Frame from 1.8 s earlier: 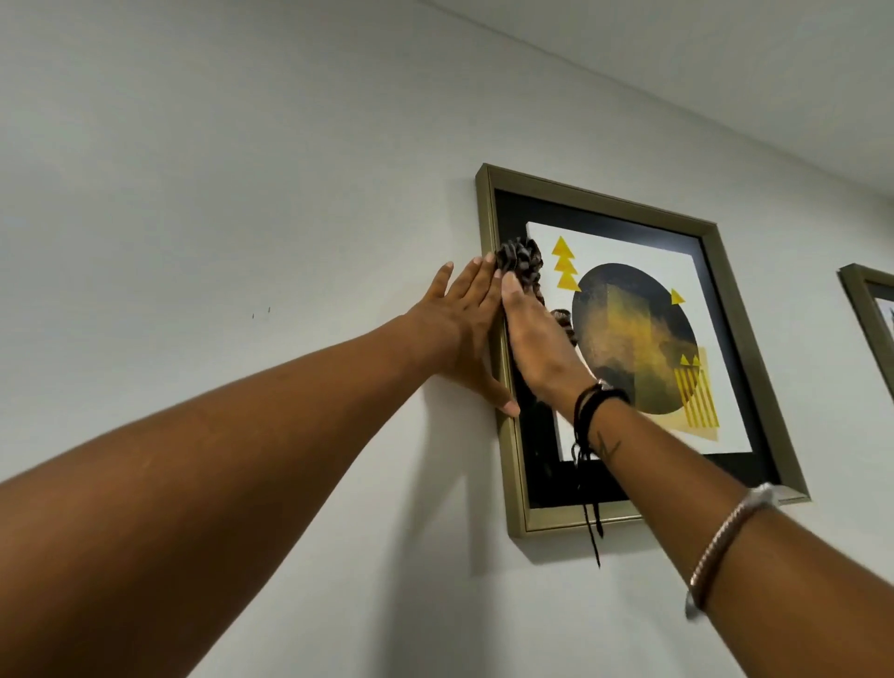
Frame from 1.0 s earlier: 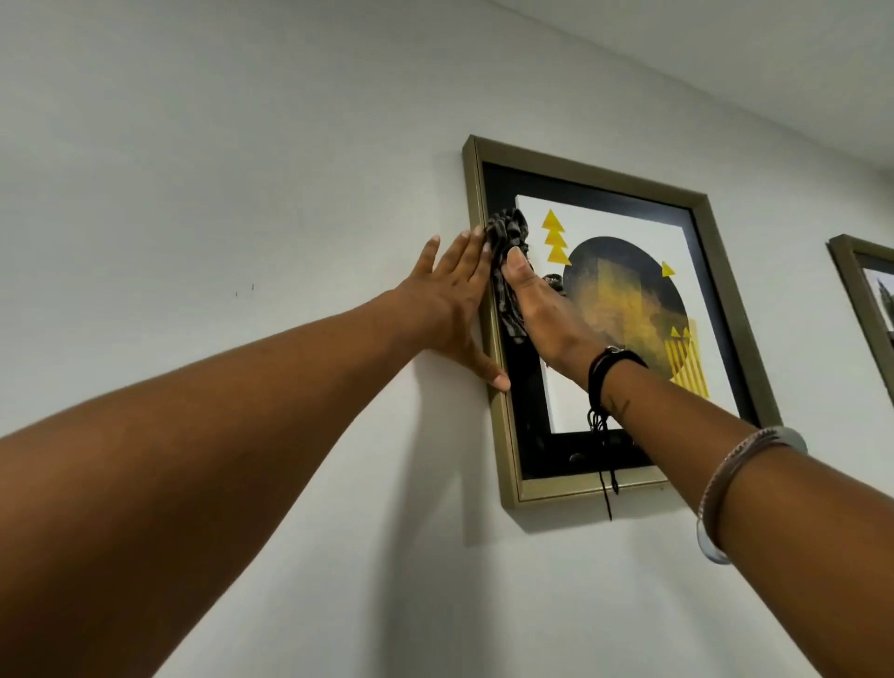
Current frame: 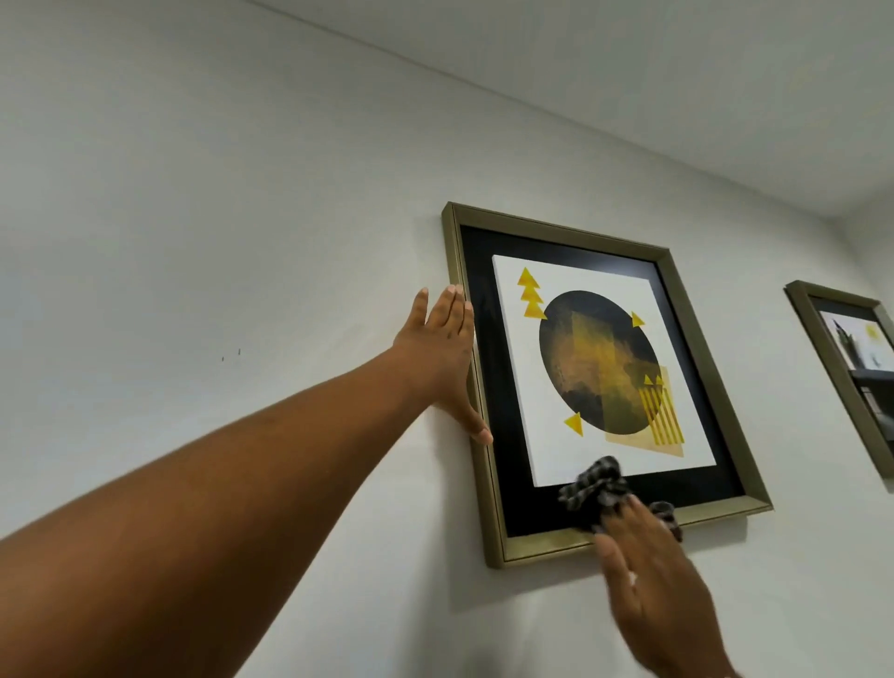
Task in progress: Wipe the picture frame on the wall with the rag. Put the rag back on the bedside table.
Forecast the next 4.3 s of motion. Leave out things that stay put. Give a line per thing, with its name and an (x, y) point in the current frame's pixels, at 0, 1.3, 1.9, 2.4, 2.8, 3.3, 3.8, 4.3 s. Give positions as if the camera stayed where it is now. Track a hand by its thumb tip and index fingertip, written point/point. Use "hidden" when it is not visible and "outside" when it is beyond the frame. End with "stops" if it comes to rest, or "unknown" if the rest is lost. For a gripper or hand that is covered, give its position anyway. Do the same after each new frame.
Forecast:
black and white checkered rag: (605, 493) (521, 472) (500, 312) (496, 313) (509, 451) (516, 508) outside hidden
left hand: (489, 435)/(469, 298) (485, 433)/(467, 297) (487, 438)/(471, 297) (484, 432)/(472, 299) (496, 452)/(468, 347) (392, 583)/(397, 507) outside unknown
right hand: (608, 534)/(595, 493) (512, 528)/(502, 477) (488, 315)/(486, 304) (484, 323)/(474, 324) (505, 468)/(488, 460) (514, 523)/(516, 477) outside unknown

